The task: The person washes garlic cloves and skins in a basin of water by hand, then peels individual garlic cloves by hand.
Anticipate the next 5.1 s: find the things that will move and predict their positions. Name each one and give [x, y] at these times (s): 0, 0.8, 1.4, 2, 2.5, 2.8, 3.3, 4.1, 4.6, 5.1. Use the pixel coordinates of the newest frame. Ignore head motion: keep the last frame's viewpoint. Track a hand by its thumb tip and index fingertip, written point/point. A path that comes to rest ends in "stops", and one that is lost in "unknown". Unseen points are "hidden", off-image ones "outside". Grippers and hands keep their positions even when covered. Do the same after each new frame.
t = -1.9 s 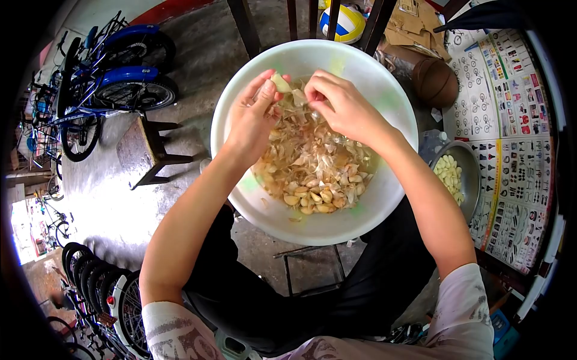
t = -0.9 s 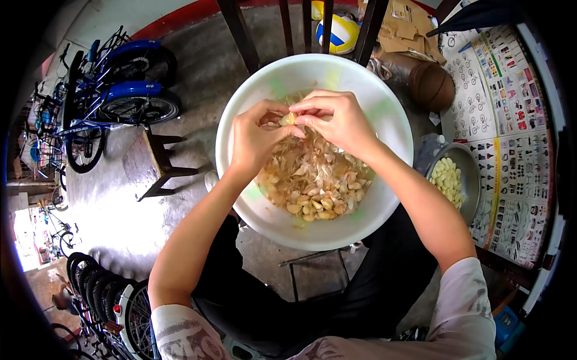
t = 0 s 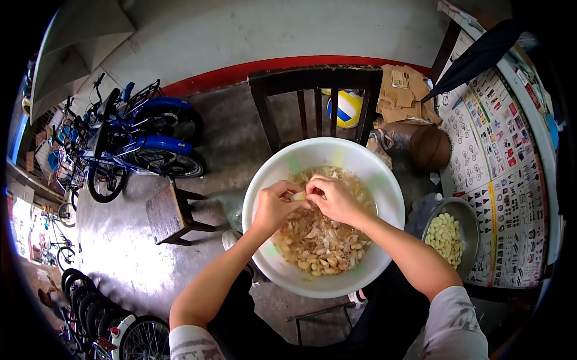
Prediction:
plump pale garlic clove: [299, 195] [301, 180] [299, 183] [307, 183] [289, 178] [290, 182] [299, 183] [295, 183] [289, 181] [300, 188]
left hand: [306, 204]/[297, 192] [296, 184]/[297, 173] [303, 188]/[300, 179] [306, 186]/[305, 175] [284, 176]/[288, 171] [285, 179]/[290, 180] [294, 184]/[292, 181] [289, 181]/[294, 183] [283, 179]/[288, 177] [293, 185]/[298, 183]
right hand: [310, 195]/[311, 193] [312, 191]/[313, 187] [308, 184]/[303, 175] [314, 182]/[316, 180] [315, 188]/[316, 184] [313, 191]/[307, 174] [311, 185]/[311, 185] [309, 186]/[310, 184] [342, 188]/[330, 177] [309, 190]/[306, 183]

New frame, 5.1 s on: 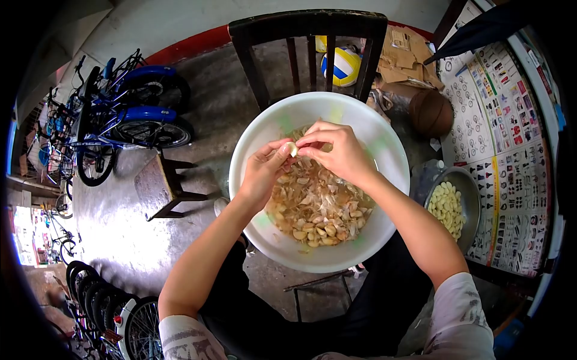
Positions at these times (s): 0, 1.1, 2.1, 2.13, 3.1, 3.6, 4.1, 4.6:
left hand: [284, 146]/[291, 144] [298, 162]/[298, 150] [292, 174]/[289, 141] [292, 173]/[289, 141] [302, 169]/[312, 135] [302, 167]/[320, 138] [289, 162]/[302, 145] [316, 154]/[321, 136]
right hand: [303, 151]/[299, 143] [314, 149]/[307, 133] [341, 140]/[337, 130] [339, 141]/[335, 130] [345, 158]/[340, 144] [351, 168]/[346, 161] [350, 158]/[348, 153] [326, 148]/[322, 140]

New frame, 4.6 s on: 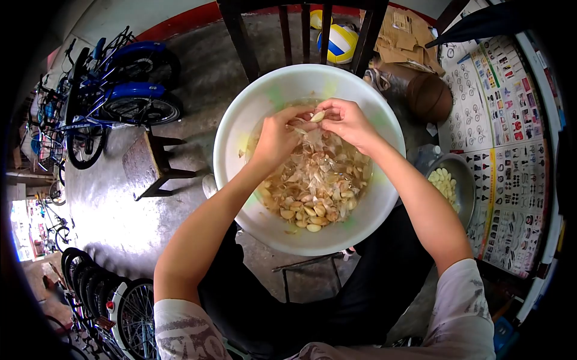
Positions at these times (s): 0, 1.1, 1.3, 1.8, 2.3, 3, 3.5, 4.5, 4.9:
slender pale garlic clove: [317, 116] [305, 106] [303, 106] [306, 112] [300, 119] [295, 117] [291, 115] [304, 115] [303, 118]
left hand: [307, 129]/[312, 110] [293, 108]/[301, 109] [294, 109]/[300, 103] [296, 113]/[299, 110] [299, 124]/[300, 114] [279, 130]/[290, 117] [287, 121]/[292, 114] [296, 122]/[301, 113] [292, 127]/[300, 118]
right hand: [318, 123]/[313, 114] [340, 131]/[338, 126] [342, 124]/[329, 112] [320, 120]/[313, 114] [344, 124]/[334, 116] [305, 112]/[300, 110] [311, 111]/[305, 109] [314, 115]/[314, 110] [317, 119]/[319, 113]

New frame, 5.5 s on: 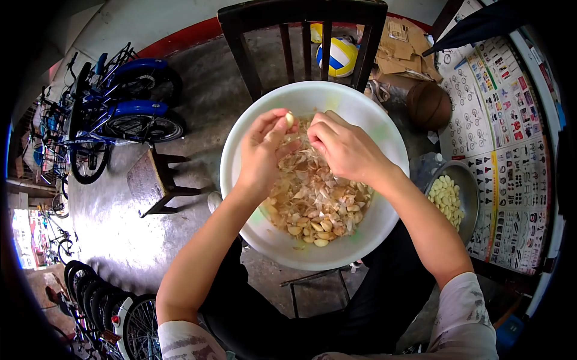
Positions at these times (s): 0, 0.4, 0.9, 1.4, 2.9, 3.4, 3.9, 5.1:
slender pale garlic clove: [289, 119] [299, 126] [310, 132] [311, 138] [297, 134] [294, 129] [294, 130] [308, 135]
left hand: [283, 120]/[287, 113] [295, 131]/[297, 119] [299, 142]/[304, 133] [282, 154]/[302, 138] [288, 128]/[299, 129] [281, 128]/[289, 122] [279, 129]/[287, 128] [302, 144]/[298, 143]
right hand: [318, 144]/[319, 141] [319, 136]/[316, 131] [320, 131]/[314, 121] [321, 134]/[314, 125] [308, 136]/[303, 125] [314, 130]/[306, 132] [308, 138]/[311, 130] [317, 137]/[321, 137]

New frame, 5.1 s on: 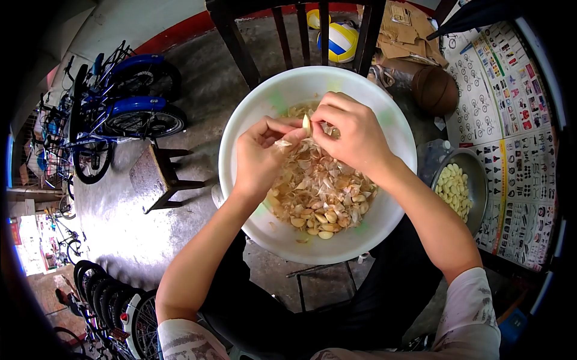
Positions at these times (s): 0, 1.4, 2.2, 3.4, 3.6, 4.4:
slender pale garlic clove: [307, 123] [276, 111] hidden hidden hidden hidden
left hand: [301, 133]/[296, 132] [271, 113]/[270, 108] [270, 146]/[276, 136] [269, 126]/[270, 121] [268, 129]/[270, 127] [262, 134]/[267, 127]
right hand: [316, 125]/[321, 124] [322, 124]/[324, 119] [348, 139]/[346, 133] [272, 186]/[270, 180] [267, 175]/[266, 169] [269, 169]/[262, 152]

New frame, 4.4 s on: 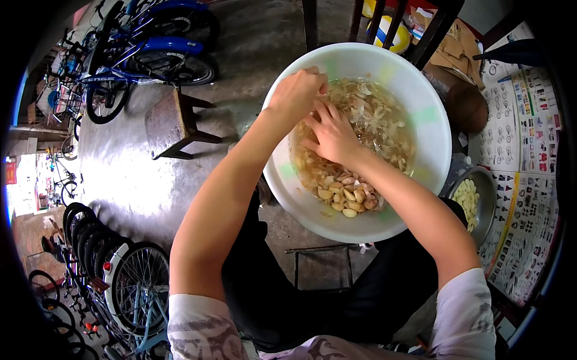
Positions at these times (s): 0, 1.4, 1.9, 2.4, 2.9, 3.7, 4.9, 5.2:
clump of wet garlic skins: hidden [335, 117] [342, 97] [368, 91] hidden hidden hidden hidden
left hand: [311, 96]/[318, 91] [329, 93]/[319, 93] [325, 115]/[319, 111] [312, 124]/[315, 114] [325, 104]/[319, 98] [317, 96]/[312, 96] [323, 98]/[319, 98] [315, 102]/[311, 101]
right hand: [308, 134]/[305, 115] [325, 117]/[327, 115] [336, 102]/[330, 99] [375, 108]/[376, 89] [376, 117]/[367, 110] [317, 151]/[307, 139] [335, 139]/[336, 134] [359, 115]/[360, 119]

